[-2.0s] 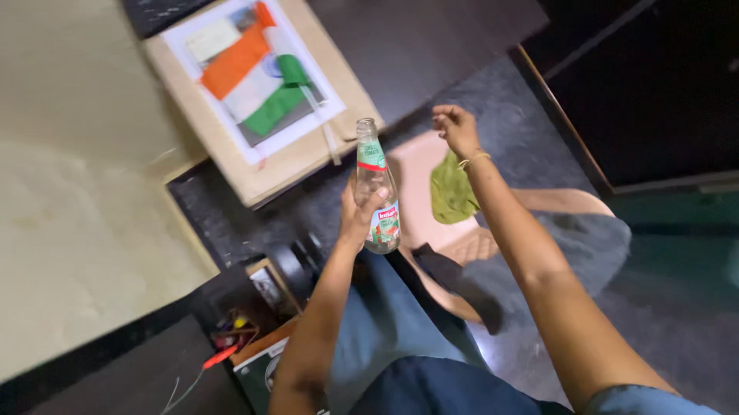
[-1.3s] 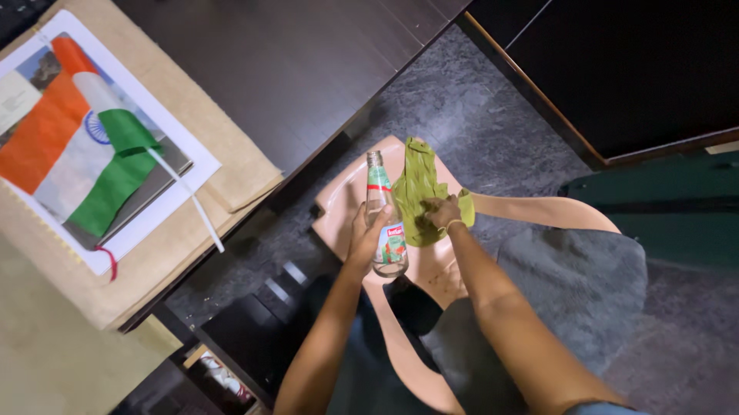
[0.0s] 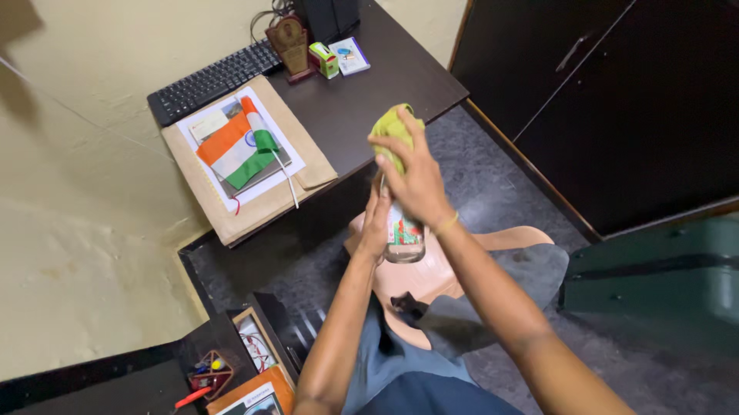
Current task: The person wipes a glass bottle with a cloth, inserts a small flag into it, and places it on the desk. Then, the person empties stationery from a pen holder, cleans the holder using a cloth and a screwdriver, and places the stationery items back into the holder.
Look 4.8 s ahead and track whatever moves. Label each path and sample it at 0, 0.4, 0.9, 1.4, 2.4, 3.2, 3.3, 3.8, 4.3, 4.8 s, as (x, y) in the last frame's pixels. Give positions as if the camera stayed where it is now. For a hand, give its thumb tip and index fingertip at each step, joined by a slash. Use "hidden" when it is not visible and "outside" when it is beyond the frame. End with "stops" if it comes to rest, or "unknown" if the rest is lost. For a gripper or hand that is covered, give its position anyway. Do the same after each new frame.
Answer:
clear glass bottle: (403, 219) (349, 169) (383, 213) (331, 186) (327, 178) (314, 189) (322, 190) (381, 238) (330, 181) (346, 196)
green cloth: (394, 136) (387, 210) (393, 208) (383, 264) (364, 210) (396, 229) (404, 207) (355, 176) (392, 206) (397, 270)
left hand: (384, 190)/(387, 168) (338, 183)/(343, 160) (360, 198)/(383, 169) (309, 199)/(330, 158) (304, 182)/(341, 158) (301, 182)/(291, 157) (284, 187)/(312, 156) (350, 190)/(367, 166) (320, 160)/(320, 153) (343, 207)/(335, 156)
right hand: (381, 160)/(373, 140) (372, 259)/(362, 233) (359, 179)/(355, 134) (375, 253)/(378, 192) (355, 254)/(356, 212) (409, 212)/(411, 194) (405, 222)/(413, 192) (348, 172)/(347, 125) (384, 231)/(391, 197) (380, 262)/(364, 206)

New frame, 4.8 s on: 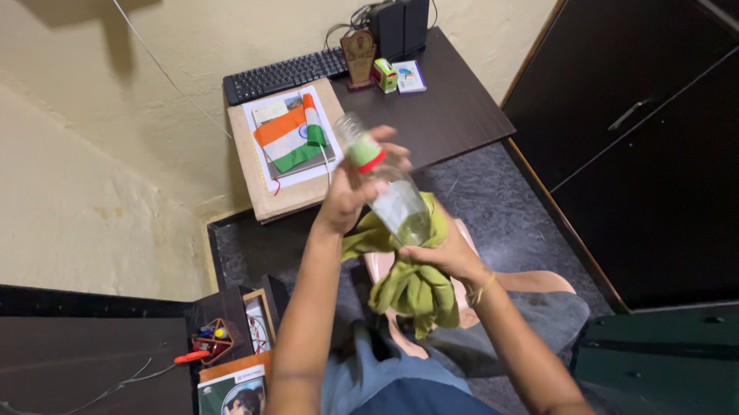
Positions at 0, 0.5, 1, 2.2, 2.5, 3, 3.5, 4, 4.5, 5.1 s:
clear glass bottle: (385, 187) (400, 201) (392, 195) (409, 206) (400, 194) (380, 117) (377, 78) (379, 85) (361, 38) (368, 67)
green cloth: (413, 274) (429, 237) (425, 195) (448, 275) (436, 281) stops
small Indian flag: (291, 136) (291, 136) (291, 136) (291, 136) (291, 136) (291, 136) (285, 134) (294, 125) (358, 58) outside
left hand: (382, 192)/(383, 147) (412, 164)/(406, 183) (393, 158)/(387, 179) (420, 177)/(416, 195) (410, 163)/(404, 183) (336, 125)/(328, 122) (331, 127)/(304, 114) (313, 119)/(303, 110) (360, 77)/(369, 73) (365, 73)/(364, 60)
right hand: (403, 255)/(398, 202) (398, 242)/(416, 174) (415, 220)/(422, 179) (432, 252)/(441, 227) (394, 229)/(405, 182) (362, 138)/(385, 108) (356, 92)/(385, 77) (362, 99)/(392, 82) (377, 72)/(377, 54) outside

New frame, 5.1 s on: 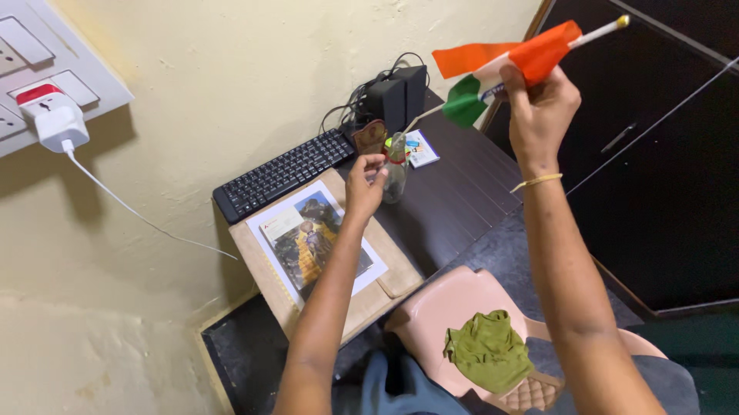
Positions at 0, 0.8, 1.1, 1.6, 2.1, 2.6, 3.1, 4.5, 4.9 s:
clear glass bottle: (395, 171) (393, 167) (396, 178) (390, 174) (385, 168) (379, 149) (377, 147) (381, 165) (381, 165)
small Indian flag: (499, 75) (404, 119) (397, 122) (402, 126) (393, 122) (387, 97) (384, 92) (384, 131) (384, 131)
wooden trophy plaque: (369, 139) (369, 139) (369, 139) (369, 139) (362, 144) (346, 155) (352, 154) (351, 166) (351, 166)
left hand: (386, 171)/(381, 158) (407, 177)/(383, 151) (403, 180)/(380, 151) (375, 190)/(370, 163) (356, 151)/(353, 150) (341, 165)/(337, 162) (349, 168)/(344, 162) (397, 366)/(396, 360) outside
right hand: (509, 62)/(514, 60) (406, 113)/(411, 97) (423, 156)/(439, 117) (382, 184)/(402, 155) (376, 177)/(402, 155) (374, 153)/(398, 134) (374, 155)/(398, 129) (406, 351)/(401, 337) outside

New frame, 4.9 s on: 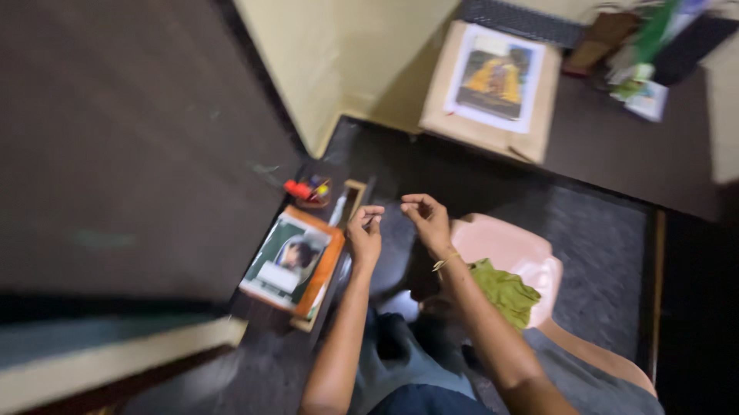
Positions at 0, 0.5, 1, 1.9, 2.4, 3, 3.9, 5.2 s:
brown mesh pen holder: (314, 191) (314, 191) (314, 191) (303, 178) (358, 174) (524, 170) (527, 92) (513, 97)
orange-handled scissors: (297, 189) (297, 189) (297, 189) (297, 189) (346, 171) (507, 160) (487, 77) (471, 78)
red stapler: hidden hidden hidden hidden hidden (547, 162) (536, 52) hidden
bunch of pens: hidden (303, 165) (303, 165) (303, 165) (355, 157) (534, 153) (543, 89) hidden
yellow glue bottle: (322, 189) (322, 189) (322, 189) (322, 189) (371, 170) (531, 182) (536, 107) hidden
left hand: (378, 216)/(380, 210) (268, 287)/(266, 281) (283, 286)/(281, 279) (280, 250)/(277, 242) (322, 225)/(319, 217) (500, 174)/(506, 136) (474, 87)/(488, 79) (502, 133)/(519, 84)
right hand: (403, 207)/(404, 199) (351, 250)/(349, 244) (327, 256)/(325, 252) (312, 193)/(314, 190) (369, 197)/(371, 190) (514, 198)/(520, 189) (517, 124)/(523, 121) (516, 111)/(515, 81)

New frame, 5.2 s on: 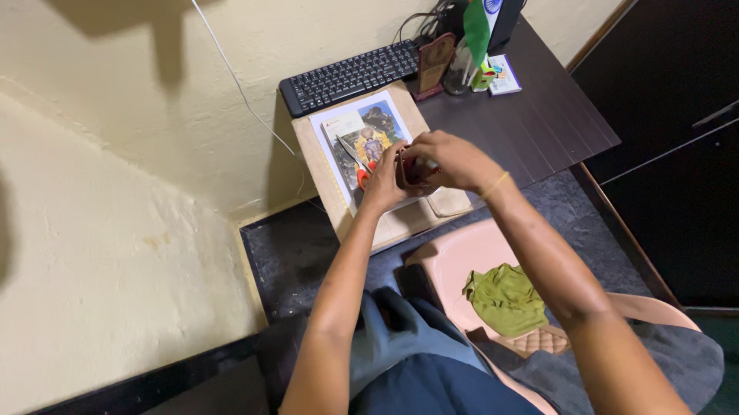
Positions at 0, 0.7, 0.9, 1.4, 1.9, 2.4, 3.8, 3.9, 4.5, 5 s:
red stapler: hidden (464, 156) (457, 156) (455, 154) (453, 151) stops
bunch of pens: hidden (424, 146) (424, 144) (419, 153) (414, 161) (460, 108) (471, 141) stops
right hand: (429, 183)/(406, 157) (466, 167)/(487, 157) (453, 173)/(479, 154) (415, 162)/(411, 137) (420, 159)/(414, 152) (482, 120)/(484, 108) (427, 162)/(426, 149) (430, 164)/(429, 154) (434, 170)/(433, 151) (440, 159)/(441, 151)

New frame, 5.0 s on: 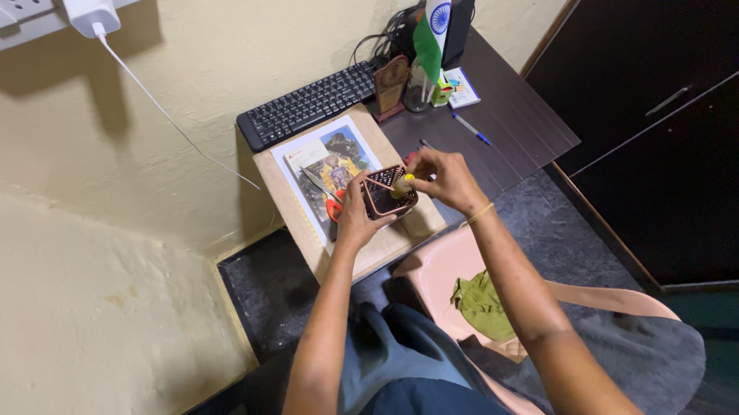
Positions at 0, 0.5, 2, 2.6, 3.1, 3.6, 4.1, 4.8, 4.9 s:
green cloth: (483, 305) (483, 305) (483, 305) (483, 305) (500, 290) (495, 295) (507, 261) (549, 189) (600, 202)
brown mesh pen holder: (389, 191) (388, 194) (387, 187) (478, 232) (474, 269) (469, 267) (486, 264) (513, 242) (530, 252)
yellow glue bottle: (403, 184) (461, 140) (453, 144) (462, 148) stops
left hand: (395, 220)/(365, 171) (395, 220)/(365, 174) (395, 214)/(363, 170) (479, 262)/(457, 207) (477, 288)/(459, 250) (477, 282)/(453, 250) (487, 273)/(457, 244) (518, 247)/(477, 225) (523, 251)/(487, 221)
right hand: (410, 181)/(410, 173) (486, 132)/(495, 131) (457, 163)/(461, 155) (514, 253)/(514, 246) (489, 285)/(503, 265) (460, 303)/(482, 291) (524, 247)/(514, 245) (551, 198)/(532, 194) (591, 193)/(570, 175)

